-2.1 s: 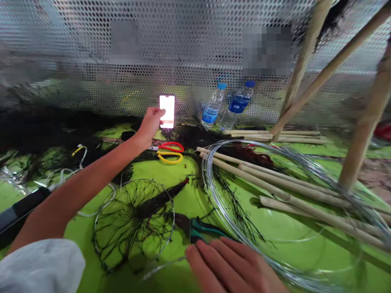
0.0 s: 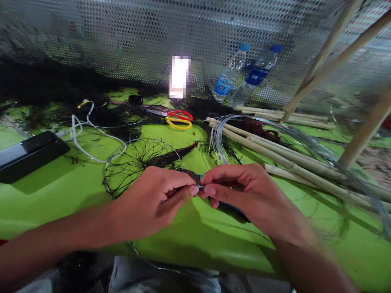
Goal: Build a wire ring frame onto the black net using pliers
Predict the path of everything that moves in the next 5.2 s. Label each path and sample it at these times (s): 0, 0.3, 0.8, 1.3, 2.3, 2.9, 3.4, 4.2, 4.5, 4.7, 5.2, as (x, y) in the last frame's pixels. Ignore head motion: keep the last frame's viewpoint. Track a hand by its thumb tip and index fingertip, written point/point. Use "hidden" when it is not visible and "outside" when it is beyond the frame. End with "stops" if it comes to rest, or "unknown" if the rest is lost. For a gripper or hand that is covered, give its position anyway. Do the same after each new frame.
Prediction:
twisted silver wire length: (200, 188) (197, 183) (201, 192) (200, 191) (199, 188) (199, 191) (200, 192) (199, 194) (199, 198) (198, 194) (191, 195)
left hand: (194, 187)/(183, 205) (194, 182)/(186, 198) (197, 193)/(183, 208) (195, 190)/(180, 207) (192, 192)/(176, 210) (192, 190)/(178, 209) (194, 193)/(185, 204) (193, 194)/(179, 212) (191, 196)/(172, 215) (191, 197)/(168, 215) (181, 195)/(177, 204)
right hand: (199, 190)/(199, 192) (198, 183)/(197, 184) (198, 189)/(206, 201) (198, 191)/(207, 197) (203, 187)/(205, 195) (200, 192)/(193, 190) (204, 174)/(202, 196) (200, 203)/(212, 205) (197, 199)/(207, 209) (208, 203)/(205, 213) (200, 198)/(192, 201)

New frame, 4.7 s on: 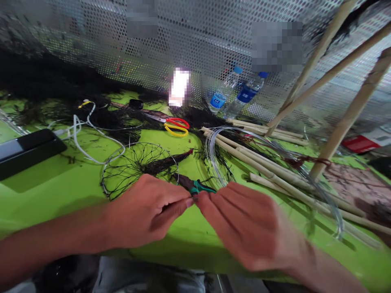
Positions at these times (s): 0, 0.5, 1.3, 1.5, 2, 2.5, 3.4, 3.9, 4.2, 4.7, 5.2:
twisted silver wire length: (194, 198) (189, 198) (188, 190) (186, 192) (186, 193) (189, 197) (188, 198) (188, 197) (182, 183) (190, 188) (184, 185)
left hand: (188, 199)/(168, 215) (180, 198)/(176, 206) (182, 190)/(172, 201) (181, 192)/(171, 203) (182, 195)/(163, 209) (181, 198)/(172, 210) (182, 198)/(171, 210) (183, 202)/(162, 217) (192, 99)/(185, 104) (190, 90)/(174, 81) (195, 71)/(185, 80)
right hand: (203, 205)/(199, 215) (197, 201)/(189, 203) (193, 186)/(188, 189) (184, 189)/(195, 204) (194, 197)/(194, 202) (194, 195)/(186, 200) (188, 197)/(199, 214) (197, 200)/(197, 207) (206, 187)/(211, 201) (211, 185)/(211, 196) (201, 187)/(209, 195)

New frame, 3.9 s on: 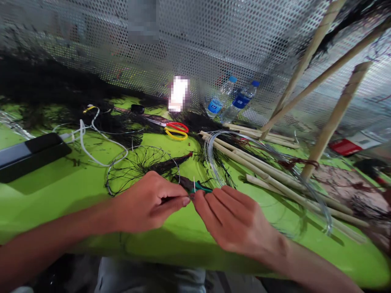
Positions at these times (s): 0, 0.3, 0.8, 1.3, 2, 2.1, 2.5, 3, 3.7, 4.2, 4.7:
twisted silver wire length: (191, 196) (184, 184) (192, 189) (187, 185) (203, 194) (201, 191) (201, 192) (201, 192) (203, 198) stops
left hand: (187, 201)/(168, 215) (192, 106)/(186, 111) (188, 97)/(173, 88) (193, 80)/(185, 88) (195, 190)/(194, 196) (194, 189)/(195, 195) (197, 190)/(195, 194) (197, 191)/(193, 199) (198, 196)/(189, 206) (198, 199)/(186, 210) (199, 200)/(189, 208)
right hand: (200, 199)/(199, 206) (207, 188)/(211, 200) (211, 185)/(212, 196) (202, 188)/(210, 195) (205, 193)/(205, 210) (205, 190)/(200, 206) (204, 189)/(195, 200) (202, 195)/(195, 193) (203, 194)/(210, 209) (202, 202)/(211, 215) (205, 199)/(203, 220)

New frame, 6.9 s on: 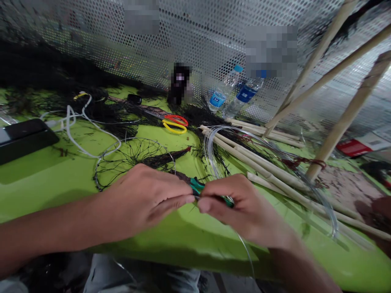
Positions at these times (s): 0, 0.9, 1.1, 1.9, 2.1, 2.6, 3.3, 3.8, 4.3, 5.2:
twisted silver wire length: (197, 196) (193, 188) (192, 188) (192, 197) (194, 195) (195, 195) (193, 195) (193, 195) (185, 176) (185, 172)
left hand: (190, 195)/(181, 206) (188, 188)/(172, 201) (188, 189)/(175, 202) (187, 195)/(170, 209) (189, 195)/(175, 207) (185, 194)/(177, 205) (187, 198)/(175, 205) (187, 194)/(175, 204) (165, 137)/(187, 113) (178, 168)/(176, 171)
right hand: (194, 198)/(203, 219) (196, 194)/(189, 196) (198, 195)/(188, 194) (188, 201)/(205, 219) (194, 199)/(200, 214) (195, 191)/(184, 214) (197, 193)/(186, 206) (194, 201)/(188, 194) (195, 177)/(187, 178) (191, 178)/(189, 183)

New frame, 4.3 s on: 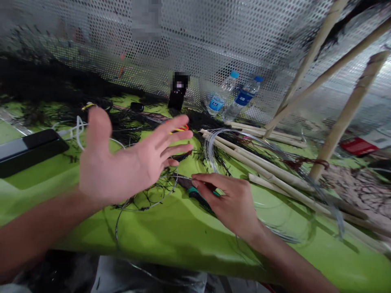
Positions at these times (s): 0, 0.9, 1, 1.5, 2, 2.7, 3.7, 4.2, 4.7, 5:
twisted silver wire length: (186, 178) (186, 175) (187, 176) (191, 178) (275, 76) (174, 180) (189, 189) (187, 192) (186, 194) (189, 199)
green-handled pliers: (196, 192) (196, 192) (196, 192) (196, 192) (196, 192) (196, 190) (217, 237) (214, 238) (212, 238) (210, 239)
left hand: (167, 143)/(185, 120) (180, 171)/(178, 174) (181, 172)/(178, 175) (178, 167)/(183, 154) (179, 183)/(181, 160) (171, 183)/(171, 183) (169, 189)/(177, 189) (170, 198)/(177, 199) (167, 197)/(176, 199) (168, 195)/(174, 195)
right hand: (196, 180)/(189, 180) (193, 180)/(190, 186) (194, 182)/(191, 189) (193, 179)/(194, 186) (274, 147)/(256, 157) (203, 207)/(199, 192) (235, 279)/(203, 250) unknown

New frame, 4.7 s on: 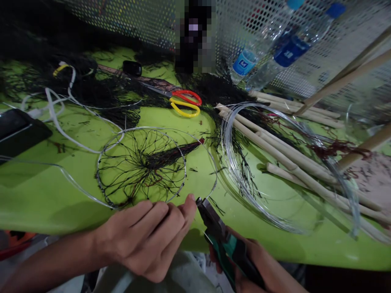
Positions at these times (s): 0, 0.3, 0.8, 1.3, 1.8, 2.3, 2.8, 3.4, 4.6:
twisted silver wire length: (200, 201) (201, 203) (203, 202) (204, 204) (202, 205) (202, 208) (203, 218) (198, 203) (198, 201)
green-handled pliers: (223, 239) (221, 239) (220, 238) (218, 242) (217, 240) (223, 239) (217, 249) (210, 235) (208, 241)
left hand: (176, 204)/(187, 207) (178, 205)/(185, 207) (173, 208)/(182, 222) (172, 213)/(181, 225) (170, 208)/(177, 228) (168, 212)/(175, 231) (173, 222)/(187, 228) (168, 218)/(186, 214) (170, 212)/(192, 206)

